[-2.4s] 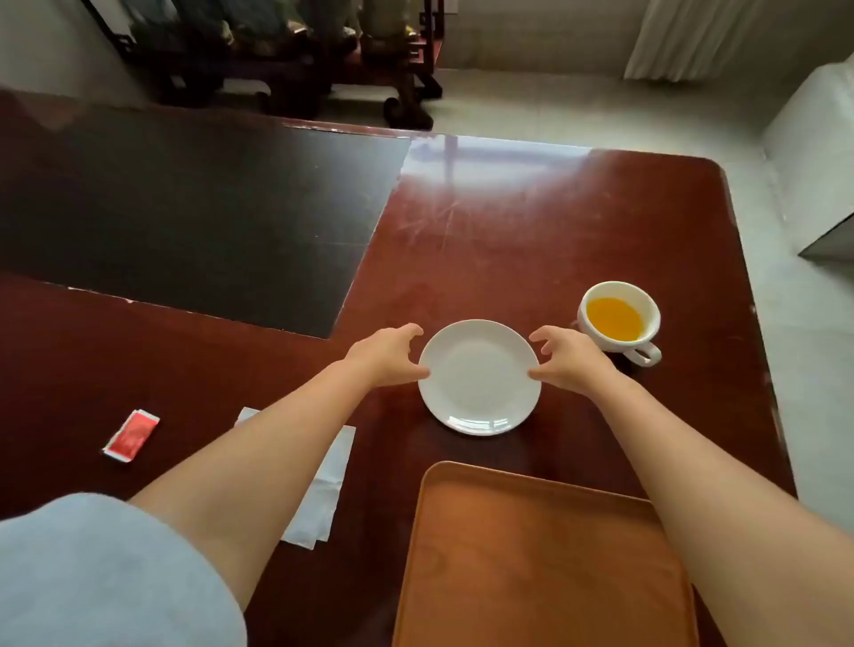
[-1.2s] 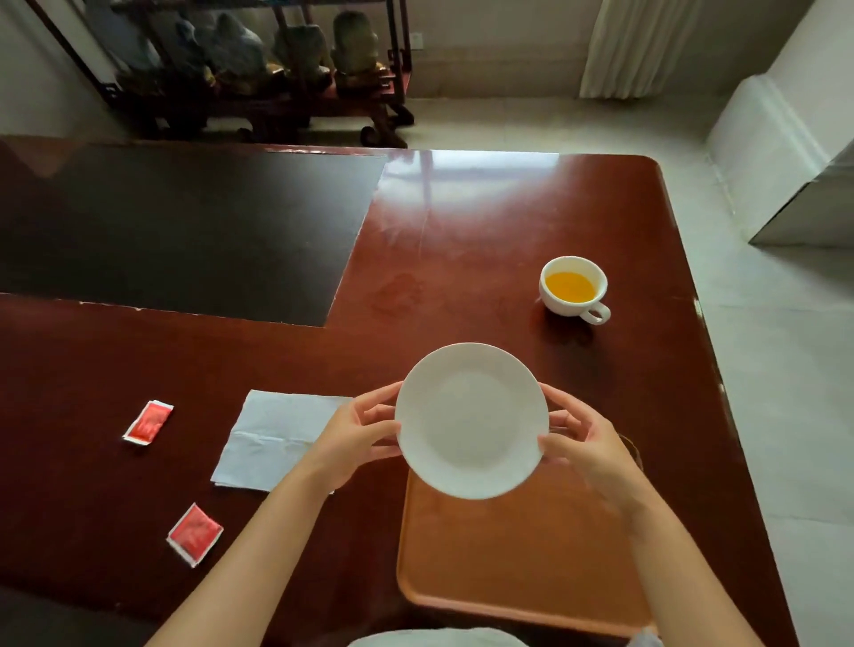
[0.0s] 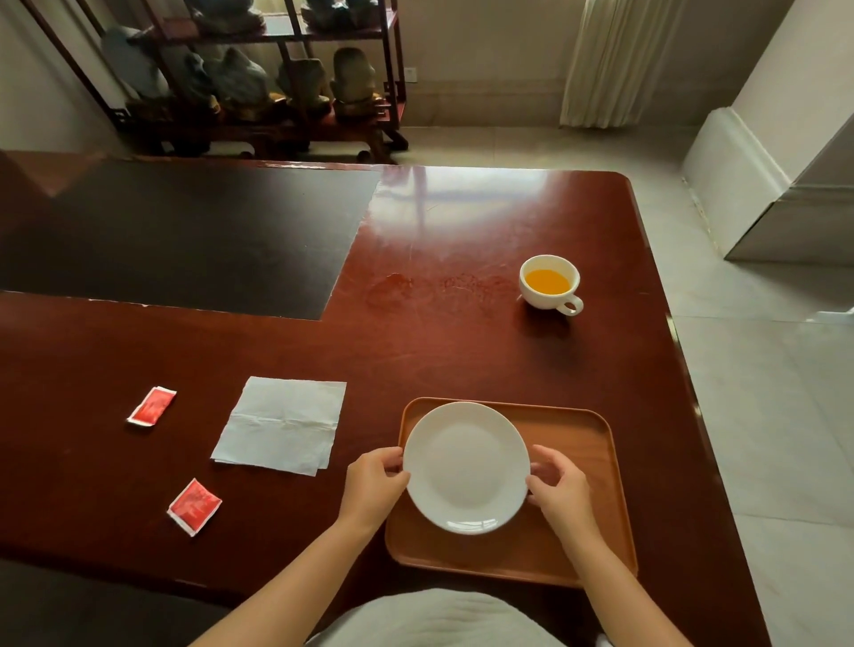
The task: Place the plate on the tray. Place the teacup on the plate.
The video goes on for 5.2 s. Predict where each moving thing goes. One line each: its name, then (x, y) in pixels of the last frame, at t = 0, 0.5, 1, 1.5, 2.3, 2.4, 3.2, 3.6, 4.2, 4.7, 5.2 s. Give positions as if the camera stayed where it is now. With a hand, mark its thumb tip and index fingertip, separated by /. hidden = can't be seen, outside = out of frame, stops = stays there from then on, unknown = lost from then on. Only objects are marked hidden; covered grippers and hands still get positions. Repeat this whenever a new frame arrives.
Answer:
white teacup with tea: (548, 283) (548, 283) (548, 283) (548, 283) (543, 284) (542, 281) (509, 328) (481, 390) (470, 442) (469, 449) (470, 452)
left hand: (416, 466)/(408, 443) (407, 483)/(409, 466) (421, 415)/(421, 406) (503, 302)/(497, 260) (523, 303)/(533, 268) (523, 301)/(534, 265) (504, 363)/(488, 310) (472, 425)/(464, 360) (464, 476)/(451, 412) (456, 483)/(434, 405) (459, 486)/(447, 420)
right hand: (519, 470)/(530, 445) (522, 475)/(527, 459) (553, 423)/(554, 411) (575, 318)/(600, 293) (568, 311)/(571, 282) (568, 310)/(570, 277) (547, 353)/(544, 307) (525, 414)/(510, 368) (520, 459)/(496, 412) (501, 481)/(500, 416) (485, 487)/(498, 418)

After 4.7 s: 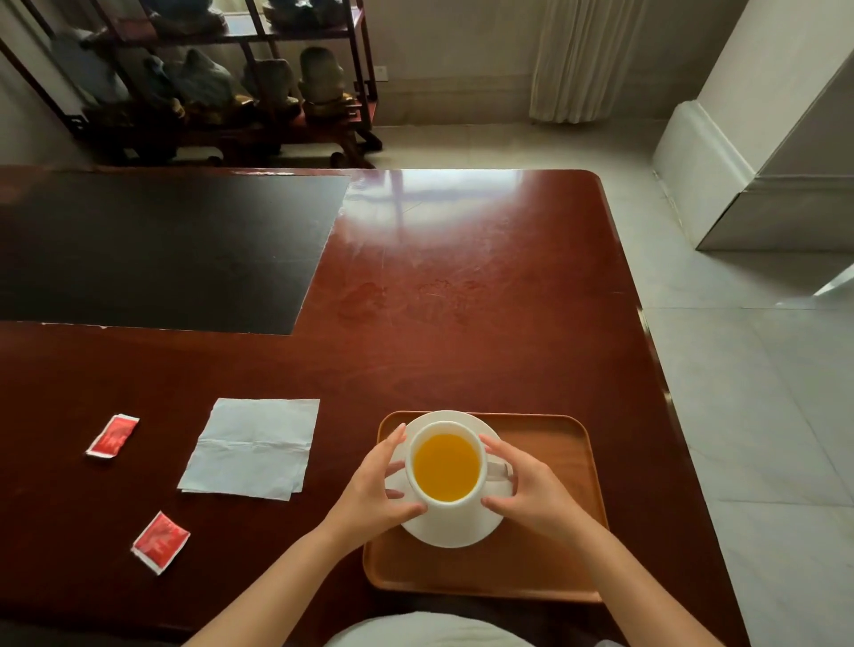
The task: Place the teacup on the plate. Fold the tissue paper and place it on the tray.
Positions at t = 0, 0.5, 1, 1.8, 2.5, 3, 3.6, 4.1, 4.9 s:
white teacup with tea: (446, 464) (447, 467) (451, 471) (466, 475) stops
white tissue paper: (252, 447) (252, 447) (252, 447) (252, 447) (252, 447) (256, 443) (260, 446) (250, 438) (285, 443)
left hand: (433, 502)/(408, 422) (436, 505)/(421, 437) (440, 510)/(424, 443) (352, 496)/(349, 473) (207, 471)/(200, 444) (222, 484)/(212, 440) (227, 452)/(213, 441) (228, 434)/(228, 436) (277, 453)/(286, 421)
right hand: (478, 497)/(475, 430) (463, 504)/(474, 431) (467, 508)/(476, 435) (398, 492)/(395, 459) (244, 477)/(252, 434) (261, 469)/(281, 433) (261, 469)/(280, 432) (265, 454)/(280, 414) (286, 457)/(307, 426)

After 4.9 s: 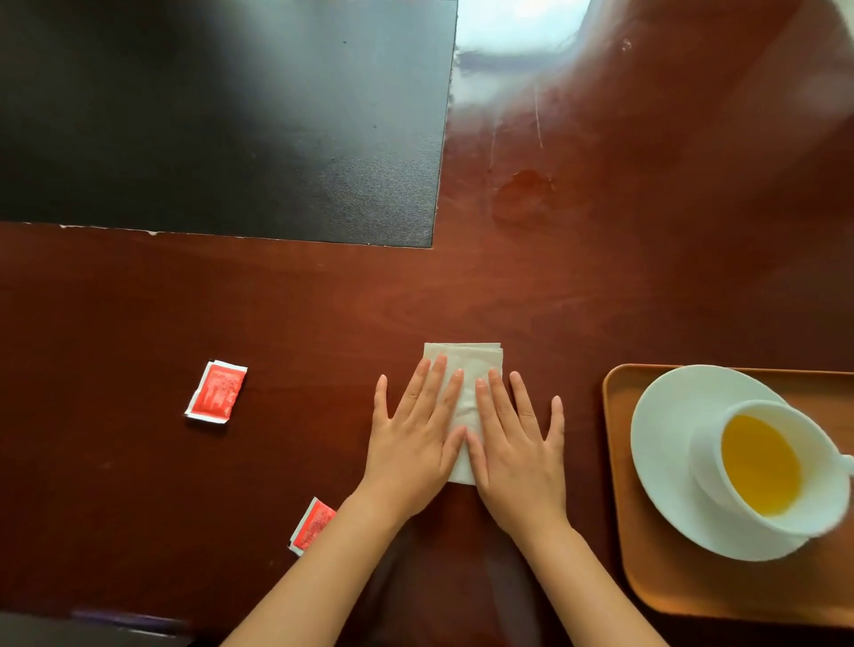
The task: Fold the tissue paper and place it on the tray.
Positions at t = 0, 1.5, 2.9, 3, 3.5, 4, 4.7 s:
white tissue paper: (463, 407) (461, 405) (448, 395) (448, 395) (460, 394) (492, 393) outside
left hand: (460, 423)/(453, 375) (438, 426)/(434, 415) (399, 401)/(386, 367) (414, 394)/(392, 365) (432, 390)/(438, 393) (452, 386)/(461, 375) (826, 456)/outside
right hand: (473, 428)/(485, 383) (486, 443)/(483, 407) (465, 408)/(478, 358) (465, 409)/(478, 359) (463, 410)/(477, 358) (515, 394)/(535, 360) outside

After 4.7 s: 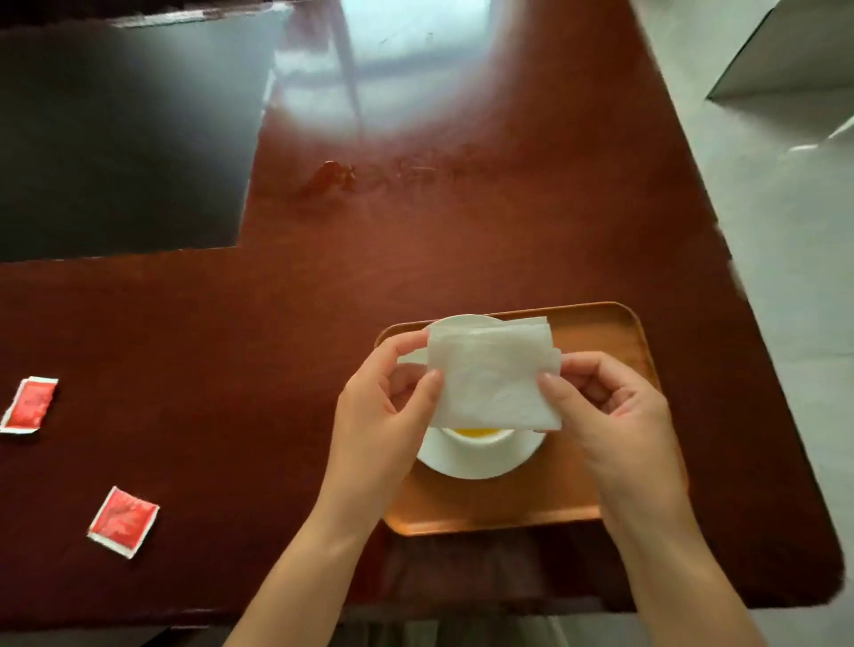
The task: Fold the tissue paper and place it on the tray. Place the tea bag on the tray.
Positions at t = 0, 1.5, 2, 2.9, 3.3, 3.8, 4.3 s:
white tissue paper: (494, 376) (586, 361) (605, 362) (605, 370) stops
left hand: (440, 369)/(444, 330) (649, 444)/(605, 379) (665, 445)/(640, 389) (234, 519)/(218, 499) (53, 538)/(44, 513) (19, 473)/(17, 447) (48, 425)/(53, 388)
right hand: (536, 374)/(539, 368) (628, 387)/(619, 356) (649, 391)/(642, 372) (275, 503)/(267, 497) (122, 522)/(105, 507) (95, 543)/(78, 515) (120, 547)/(106, 525)

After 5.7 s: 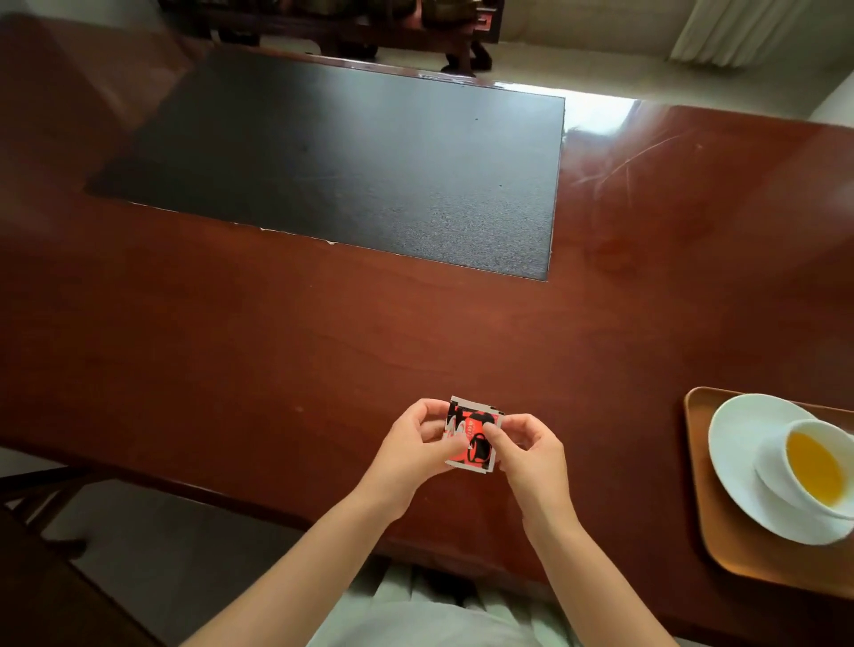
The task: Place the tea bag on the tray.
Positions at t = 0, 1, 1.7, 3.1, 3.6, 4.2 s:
red tea bag packet: (471, 432) outside outside outside outside outside
red tea bag packet: (475, 438) outside outside outside outside outside
left hand: (466, 440)/(461, 415) outside outside outside outside (733, 495)/(701, 485)
right hand: (485, 425)/(488, 429) outside outside outside outside outside

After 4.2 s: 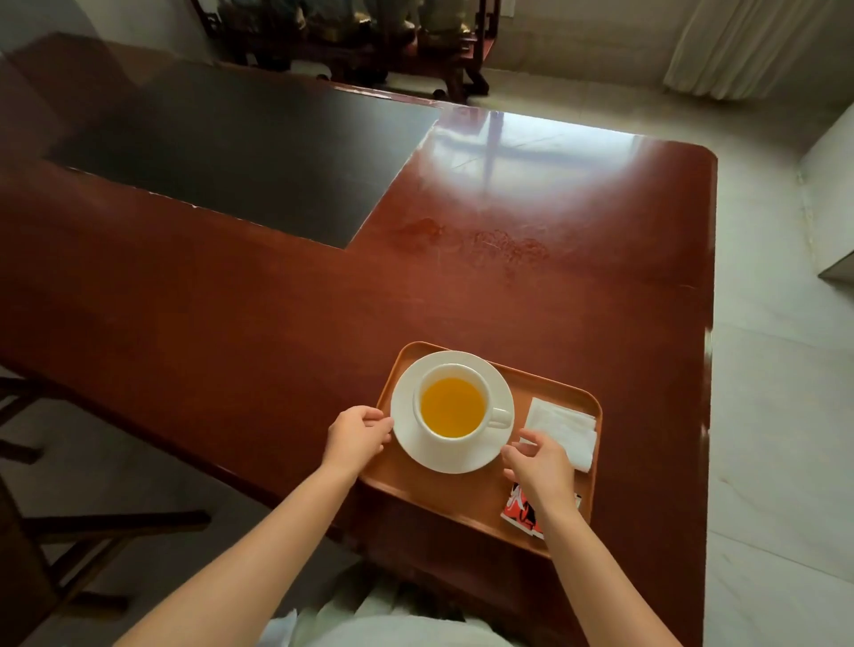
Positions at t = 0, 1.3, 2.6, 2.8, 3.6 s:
white round plate: (452, 412) (442, 424) stops
white teacup with tea: (452, 403) (444, 416) stops
red tea bag packet: (520, 508) (520, 508) (527, 496) (526, 497) (515, 490)
red tea bag packet: (539, 522) (539, 522) (539, 522) (539, 522) (562, 503)
left hand: (390, 420)/(381, 414) (395, 452)/(397, 449) (525, 561)/(534, 498) (526, 562)/(532, 500) (518, 560)/(529, 499)
right hand: (502, 445)/(518, 427) (475, 422)/(483, 412) (543, 475)/(540, 436) (538, 473)/(534, 434) (565, 541)/(563, 501)

